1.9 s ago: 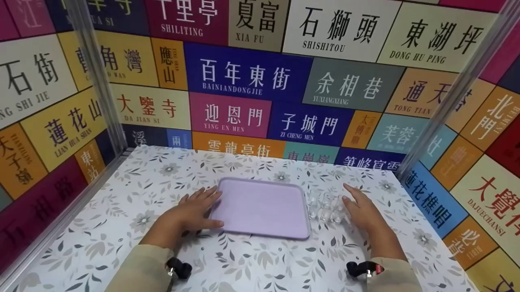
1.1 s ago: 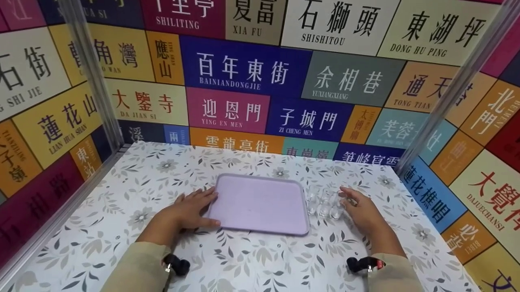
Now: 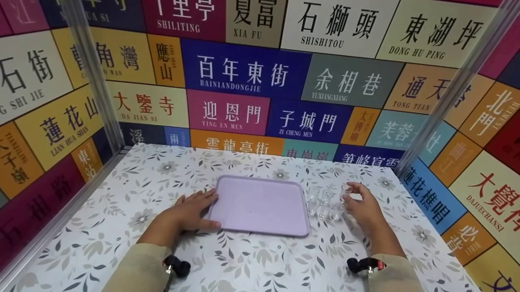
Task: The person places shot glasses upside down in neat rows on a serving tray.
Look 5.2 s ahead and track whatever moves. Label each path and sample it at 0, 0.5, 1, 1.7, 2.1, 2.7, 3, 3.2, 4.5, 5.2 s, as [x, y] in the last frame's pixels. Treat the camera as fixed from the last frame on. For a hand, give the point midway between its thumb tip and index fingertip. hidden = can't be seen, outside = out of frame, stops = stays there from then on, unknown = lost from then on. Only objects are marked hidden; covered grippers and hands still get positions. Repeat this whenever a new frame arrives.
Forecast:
clear shot glass: [345, 192] [346, 190] [341, 183] [287, 168] [261, 170] [241, 175] [242, 179] [237, 184] [225, 206] [225, 206]
right hand: [350, 184] [350, 183] [344, 175] [290, 168] [267, 169] [249, 172] [242, 176] [237, 180] [246, 182] [291, 177]

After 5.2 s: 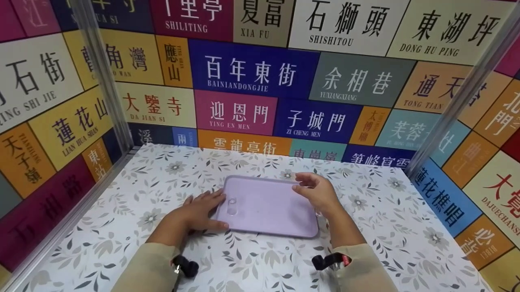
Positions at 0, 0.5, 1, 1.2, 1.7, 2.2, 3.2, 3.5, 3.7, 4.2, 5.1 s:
clear shot glass: [345, 215] [345, 215] [345, 215] [345, 215] [345, 214] [346, 213] [340, 186] [316, 182] [304, 181] [279, 172] [253, 172]
right hand: [299, 177] [330, 176] [344, 185] [348, 193] [346, 210] [349, 215] [340, 183] [320, 180] [306, 178] [284, 172] [261, 171]

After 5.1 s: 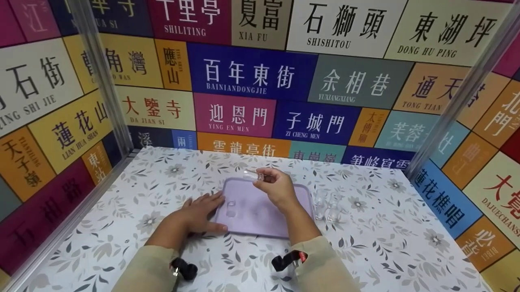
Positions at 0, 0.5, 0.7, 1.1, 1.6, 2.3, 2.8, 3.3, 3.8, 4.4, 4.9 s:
clear shot glass: [252, 174] [255, 183] [254, 186] [249, 193] [247, 200] stops
right hand: [260, 173] [255, 181] [255, 183] [251, 187] [251, 192] [265, 184] [295, 180] [323, 182] [339, 191] [337, 206] [336, 213]

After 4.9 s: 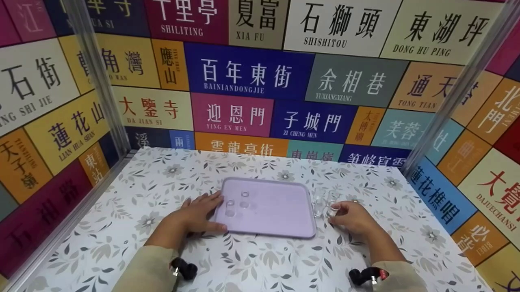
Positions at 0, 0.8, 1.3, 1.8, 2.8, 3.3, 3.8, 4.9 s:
clear shot glass: [332, 209] [334, 195] [328, 190] [313, 185] [274, 183] [262, 192] [256, 205] [255, 210]
right hand: [334, 211] [336, 193] [330, 183] [312, 181] [277, 179] [264, 185] [259, 197] [276, 185]

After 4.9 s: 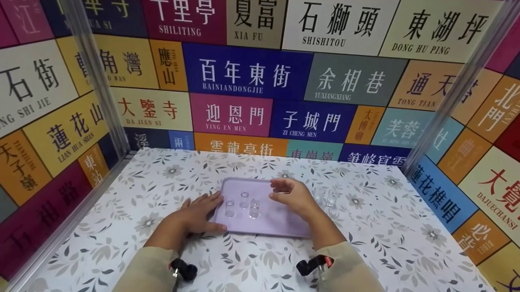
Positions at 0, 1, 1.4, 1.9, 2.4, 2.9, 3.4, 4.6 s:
clear shot glass: [331, 199] [331, 199] [331, 199] [331, 199] [332, 199] [332, 195] [334, 184] [293, 174]
right hand: [275, 185] [329, 170] [338, 177] [334, 188] [333, 198] [333, 193] [336, 180] [294, 169]

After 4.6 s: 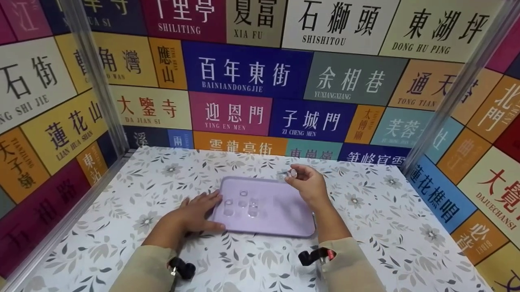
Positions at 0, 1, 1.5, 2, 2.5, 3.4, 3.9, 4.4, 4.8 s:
clear shot glass: [292, 174] [269, 193] [267, 199] stops
right hand: [293, 169] [272, 187] [270, 191] [274, 184] [288, 182] [322, 185] [323, 199] [320, 207] [320, 209]

